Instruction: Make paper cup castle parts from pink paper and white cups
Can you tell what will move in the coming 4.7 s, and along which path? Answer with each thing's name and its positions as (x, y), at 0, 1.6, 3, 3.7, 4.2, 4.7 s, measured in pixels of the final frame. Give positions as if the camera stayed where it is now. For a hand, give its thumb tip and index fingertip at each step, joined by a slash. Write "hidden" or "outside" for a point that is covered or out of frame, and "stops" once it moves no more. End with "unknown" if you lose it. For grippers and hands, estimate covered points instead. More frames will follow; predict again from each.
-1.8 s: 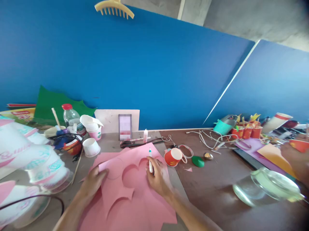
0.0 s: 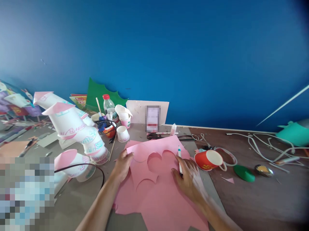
pink paper sheet with round cutouts and traced circle: (149, 164) (148, 167) (149, 170) (151, 171) (154, 169) (157, 171)
white pen with teal tip: (180, 160) (167, 177) (159, 196) stops
black-handled scissors: hidden (188, 172) (188, 180) (186, 192) (173, 183) (170, 171)
left hand: (136, 152)/(137, 149) (138, 152)/(138, 153) (144, 159)/(144, 153) (145, 158)/(144, 154) (146, 157)/(145, 155) (150, 159)/(148, 158)
right hand: (175, 168)/(175, 157) (160, 192)/(160, 181) (199, 190)/(191, 178) (191, 205)/(180, 189) (177, 182)/(170, 191) (168, 171)/(164, 176)

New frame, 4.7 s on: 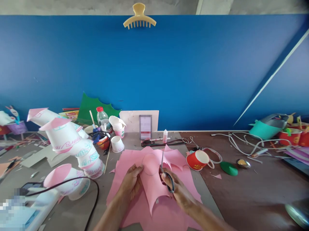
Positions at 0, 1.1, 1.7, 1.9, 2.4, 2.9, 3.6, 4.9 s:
pink paper sheet with round cutouts and traced circle: (153, 176) (152, 176) (152, 176) (152, 176) (152, 175) (151, 175) (149, 176) (146, 184)
black-handled scissors: (164, 173) (163, 174) (162, 174) (162, 174) (163, 175) (162, 176) (162, 178) (163, 180)
right hand: (163, 174)/(160, 180) (160, 177)/(160, 183) (160, 177)/(163, 184) (160, 176)/(163, 184) (159, 178)/(162, 185) (158, 180)/(160, 183) (157, 187)/(160, 185) (160, 182)/(161, 187)

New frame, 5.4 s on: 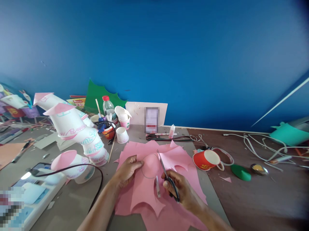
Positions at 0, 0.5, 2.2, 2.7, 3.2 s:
pink paper sheet with round cutouts and traced circle: (147, 180) (146, 180) (158, 172) (154, 159) hidden
black-handled scissors: (167, 177) (167, 175) (186, 164) (179, 171) (168, 175)
left hand: (147, 163)/(148, 162) (146, 162)/(149, 160) (168, 194)/(165, 192) (161, 168)/(162, 166) unknown
right hand: (163, 181)/(164, 183) (162, 181)/(165, 181) (176, 164)/(181, 162) (171, 170)/(174, 166) (162, 178)/(159, 172)

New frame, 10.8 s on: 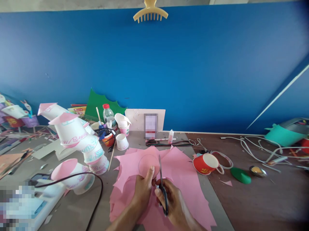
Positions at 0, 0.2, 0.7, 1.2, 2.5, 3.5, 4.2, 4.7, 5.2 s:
pink paper sheet with round cutouts and traced circle: (142, 165) (142, 165) (156, 169) (147, 168) (145, 165) stops
black-handled scissors: (162, 185) (163, 184) (179, 172) (174, 176) (166, 184) (165, 185) (165, 186) stops
left hand: (155, 165)/(151, 184) (154, 166)/(151, 184) (164, 179)/(160, 185) (157, 171)/(156, 182) (154, 168)/(156, 176) (153, 170)/(149, 179) (156, 170)/(151, 177) (154, 171)/(150, 176) (149, 171)/(145, 173)
right hand: (155, 187)/(155, 188) (157, 185)/(156, 187) (169, 173)/(172, 172) (168, 178)/(166, 175) (160, 186)/(161, 189) (160, 189)/(162, 191) (160, 189)/(161, 191) (160, 190)/(161, 191) (158, 193)/(163, 196)

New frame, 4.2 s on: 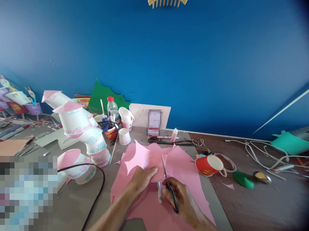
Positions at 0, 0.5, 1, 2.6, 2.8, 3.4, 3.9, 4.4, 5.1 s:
pink paper sheet with round cutouts and traced circle: (147, 161) (147, 161) (147, 160) (149, 164) (149, 164) (149, 165) (149, 165) (151, 162) (153, 156)
left hand: (159, 168)/(153, 174) (156, 167)/(153, 173) (152, 168)/(147, 169) (151, 175)/(145, 175) stops
right hand: (162, 187)/(163, 188) (162, 187)/(163, 189) (160, 190)/(165, 193) (158, 193)/(163, 195) (159, 195)/(164, 197) (160, 194)/(164, 197) (159, 194)/(164, 198) (162, 190)/(165, 195) (159, 187)/(161, 188)

